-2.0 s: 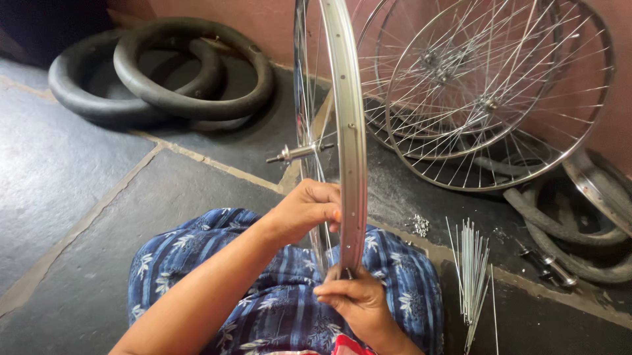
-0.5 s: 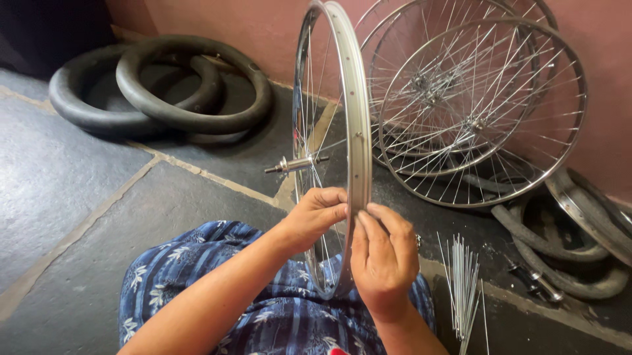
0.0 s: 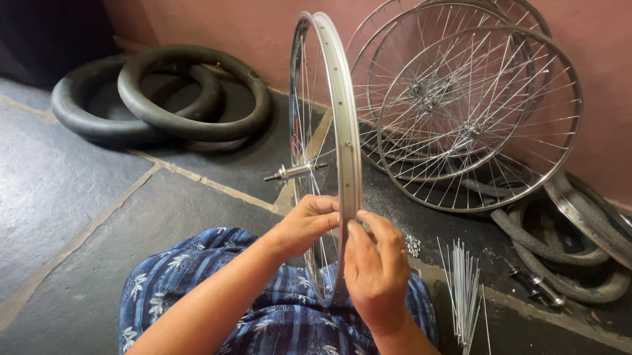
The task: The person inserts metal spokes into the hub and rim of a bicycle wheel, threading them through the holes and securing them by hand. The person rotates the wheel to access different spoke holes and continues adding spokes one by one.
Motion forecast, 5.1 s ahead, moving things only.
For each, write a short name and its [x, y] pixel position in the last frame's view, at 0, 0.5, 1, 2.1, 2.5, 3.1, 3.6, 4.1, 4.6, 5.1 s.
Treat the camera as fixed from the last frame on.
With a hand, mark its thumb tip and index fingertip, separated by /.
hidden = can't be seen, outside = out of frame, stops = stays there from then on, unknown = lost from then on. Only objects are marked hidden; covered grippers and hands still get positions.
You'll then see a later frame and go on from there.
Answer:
partly laced silver bicycle wheel: [324, 165] [321, 165] [321, 166] [320, 167] [318, 166] [318, 166] [314, 160] [272, 154] [286, 157] [294, 162]
left hand: [344, 218]/[353, 220] [342, 223]/[354, 216] [341, 220]/[355, 214] [336, 220]/[343, 220] [337, 219]/[347, 225] [336, 220]/[346, 225] [322, 194]/[336, 194] [211, 220]/[220, 178] [197, 233]/[206, 194] [210, 236]/[221, 207]
right hand: [351, 231]/[354, 219] [357, 240]/[349, 221] [353, 243]/[349, 223] [348, 256]/[363, 223] [347, 259]/[371, 228] [346, 269]/[358, 239] [337, 251]/[350, 220] [285, 249]/[284, 222] [339, 193]/[357, 178] [347, 149]/[349, 146]

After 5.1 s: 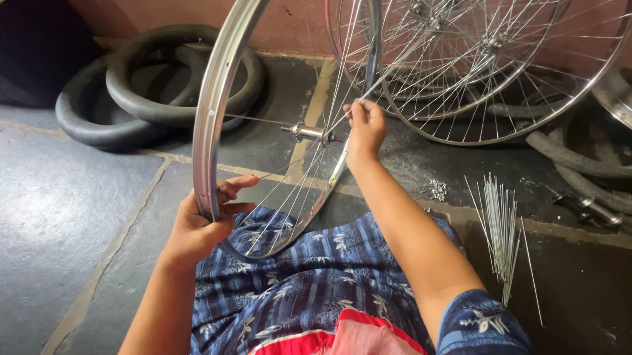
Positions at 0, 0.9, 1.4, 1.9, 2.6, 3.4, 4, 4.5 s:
partly laced silver bicycle wheel: [298, 130] [311, 131] [315, 129] [312, 122] [314, 111] [289, 121] [305, 120] [344, 123]
left hand: [230, 221]/[232, 192] [247, 220]/[255, 194] [255, 230]/[264, 203] [259, 233]/[261, 210] [295, 142]/[302, 110] [221, 194]/[236, 133] [220, 208]/[247, 141] [358, 182]/[346, 144]
right hand: [354, 104]/[355, 99] [302, 154]/[284, 140] [313, 137]/[319, 139] [318, 128]/[312, 119] [312, 133]/[311, 125] [427, 191]/[422, 185] [417, 189]/[419, 186] [371, 249]/[368, 243]

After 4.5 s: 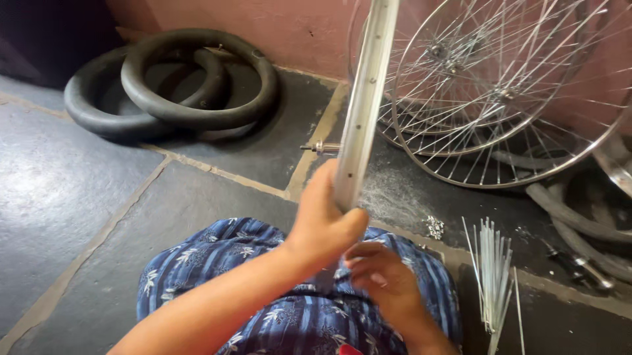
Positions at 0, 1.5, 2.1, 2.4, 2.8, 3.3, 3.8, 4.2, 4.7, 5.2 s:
partly laced silver bicycle wheel: [351, 148] [332, 151] [337, 150] [344, 148] [340, 152] [332, 143] [344, 148] [346, 147] [343, 148] [340, 148]
left hand: [356, 209]/[350, 169] [345, 207]/[353, 214] [354, 211]/[357, 217] [356, 203]/[359, 208] [354, 208]/[357, 218] [353, 185]/[355, 196] [353, 203]/[355, 205] [359, 195]/[362, 198] [358, 191]/[365, 188] [352, 189]/[360, 188]
right hand: [360, 278]/[358, 271] [325, 301]/[323, 293] [329, 299]/[329, 292] [331, 297]/[329, 292] [323, 305]/[320, 298] [324, 291]/[320, 283] [340, 290]/[342, 282] [400, 228]/[407, 215] [367, 204]/[365, 189] [361, 201]/[360, 193]

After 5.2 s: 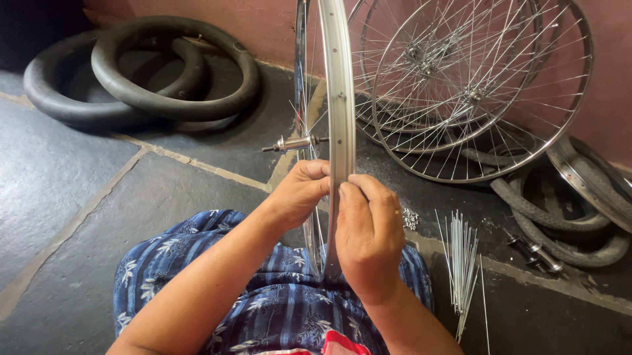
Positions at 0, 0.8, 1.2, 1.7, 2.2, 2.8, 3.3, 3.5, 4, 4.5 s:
partly laced silver bicycle wheel: [326, 140] [317, 143] [320, 142] [319, 142] [317, 143] [319, 142] [313, 141] [314, 136] [289, 129] [295, 132]
left hand: [336, 181]/[343, 180] [331, 184]/[341, 177] [330, 186]/[348, 179] [331, 191]/[341, 185] [329, 189]/[340, 185] [333, 185]/[342, 189] [329, 178]/[342, 179] [306, 161]/[326, 144] [197, 168]/[212, 114] [185, 172]/[201, 132]
right hand: [347, 189]/[346, 181] [345, 208]/[340, 187] [347, 213]/[341, 190] [342, 230]/[362, 206] [338, 244]/[361, 223] [338, 244]/[360, 221] [336, 245]/[358, 220] [326, 229]/[351, 200] [297, 220]/[298, 202] [355, 157]/[325, 167]

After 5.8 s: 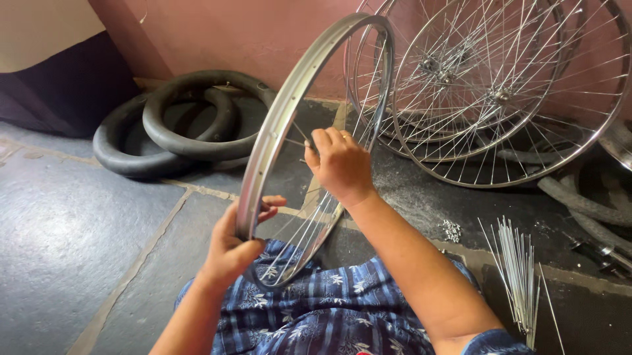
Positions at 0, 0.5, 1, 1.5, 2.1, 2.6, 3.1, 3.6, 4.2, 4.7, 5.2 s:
partly laced silver bicycle wheel: [321, 143] [320, 148] [304, 163] [309, 161] [320, 160] [335, 158] [340, 154] [353, 154] [354, 159] [351, 157] [351, 154]
small metal spoke nipple: hidden hidden hidden hidden hidden hidden hidden hidden hidden [440, 235] [408, 210]
left hand: [258, 244]/[267, 196] [297, 257]/[285, 228] [272, 201]/[281, 168] [246, 237]/[265, 193] [241, 238]/[266, 184] [324, 225]/[326, 197] [380, 223]/[368, 208] [381, 228]/[387, 222] [391, 235]/[390, 239] [387, 217]/[392, 218] [389, 217]/[393, 217]
right hand: [306, 145]/[314, 146] [312, 161]/[310, 155] [312, 184]/[308, 174] [435, 230]/[431, 223] [437, 219]/[441, 226] [405, 241]/[402, 238] [350, 292]/[351, 282] [363, 303]/[364, 293] [373, 319]/[374, 308] [442, 240]/[445, 229] [402, 217]/[407, 208]

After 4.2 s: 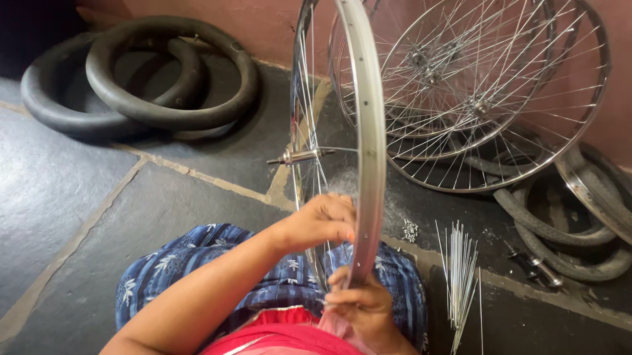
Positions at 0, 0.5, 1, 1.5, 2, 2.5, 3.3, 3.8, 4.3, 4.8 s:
partly laced silver bicycle wheel: [328, 152] [325, 151] [325, 150] [322, 151] [320, 151] [321, 151] [320, 150] [319, 150] [279, 138] [271, 135]
small metal spoke nipple: hidden [400, 242] [374, 219] [357, 219] hidden hidden hidden hidden hidden hidden
left hand: [355, 237]/[352, 239] [353, 218]/[357, 218] [354, 217]/[359, 216] [348, 211]/[357, 215] [344, 216]/[355, 214] [345, 218]/[361, 214] [344, 214]/[356, 217] [345, 215]/[355, 224] [257, 200]/[261, 160] [163, 183]/[166, 160]
right hand: [327, 310]/[329, 300] [401, 246]/[406, 236] [367, 225]/[374, 218] [355, 224]/[362, 220] [351, 232]/[351, 220] [360, 238]/[356, 222] [353, 259]/[379, 241] [352, 262]/[365, 237] [265, 282]/[275, 229] [287, 212]/[285, 193]

